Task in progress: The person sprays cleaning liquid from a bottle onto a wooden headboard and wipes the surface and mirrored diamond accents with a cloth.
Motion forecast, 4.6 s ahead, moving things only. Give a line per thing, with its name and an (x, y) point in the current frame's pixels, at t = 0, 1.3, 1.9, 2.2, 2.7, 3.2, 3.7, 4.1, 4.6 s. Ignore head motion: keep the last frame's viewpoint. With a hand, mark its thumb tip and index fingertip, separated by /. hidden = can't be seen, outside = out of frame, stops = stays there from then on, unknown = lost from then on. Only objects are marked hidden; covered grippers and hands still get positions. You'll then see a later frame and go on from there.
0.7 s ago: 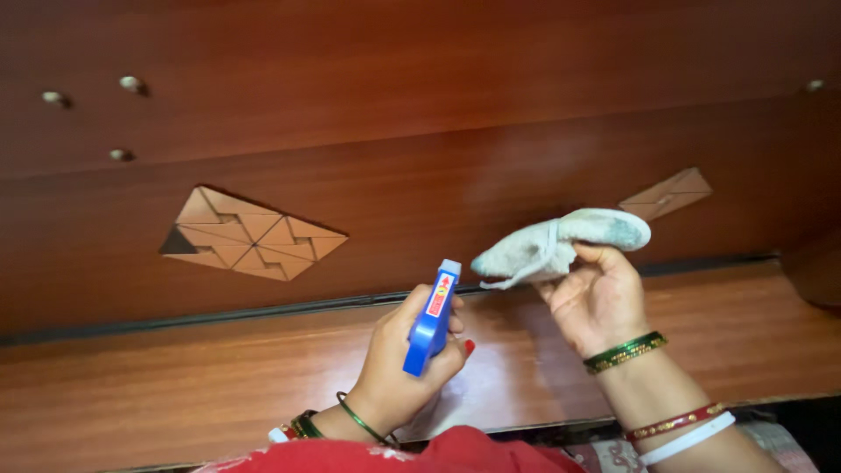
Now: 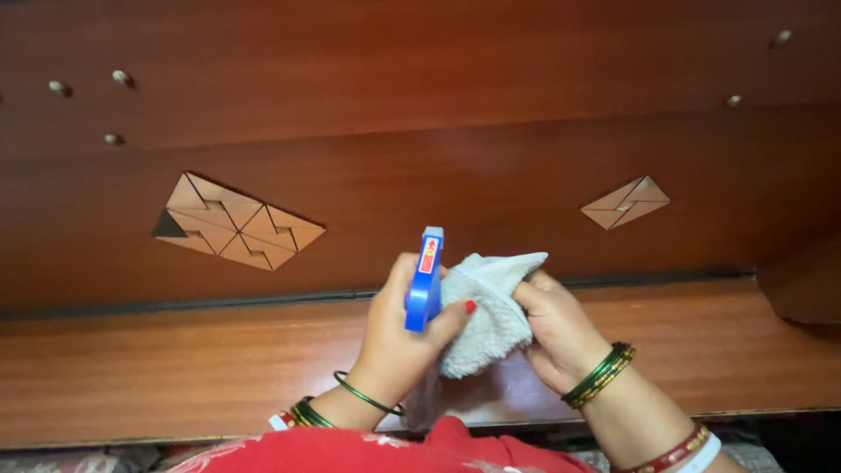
spray bottle with blue trigger head: (423, 294) (380, 336) (365, 321) (346, 322) (295, 320) (301, 326) (296, 333) (287, 332) (293, 341)
pale blue-grey cleaning cloth: (486, 307) (503, 298) (492, 301) (489, 241) (429, 264) (495, 222) (389, 240) (517, 207) (293, 171)
left hand: (469, 308)/(441, 282) (427, 340)/(406, 318) (402, 346)/(382, 332) (390, 341)/(373, 321) (346, 316)/(327, 291) (342, 319)/(324, 296) (336, 322)/(318, 299) (328, 324)/(312, 298) (332, 328)/(313, 306)
right hand: (501, 279)/(481, 269) (515, 290)/(508, 272) (516, 284)/(505, 278) (509, 231)/(513, 218) (420, 281)/(418, 251) (502, 223)/(509, 197) (385, 267)/(370, 229) (522, 215)/(535, 190) (311, 199)/(301, 144)

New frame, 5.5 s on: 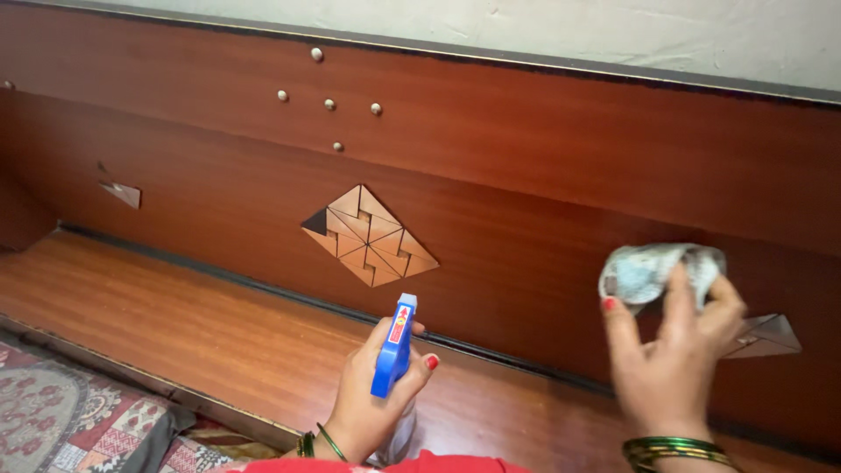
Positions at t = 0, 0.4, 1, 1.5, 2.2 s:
pale blue-grey cleaning cloth: (657, 273) (507, 233) (501, 260) (555, 303) (500, 231)
right hand: (614, 303)/(670, 266) (463, 285)/(471, 228) (484, 315)/(482, 279) (525, 346)/(538, 296) (485, 288)/(492, 233)

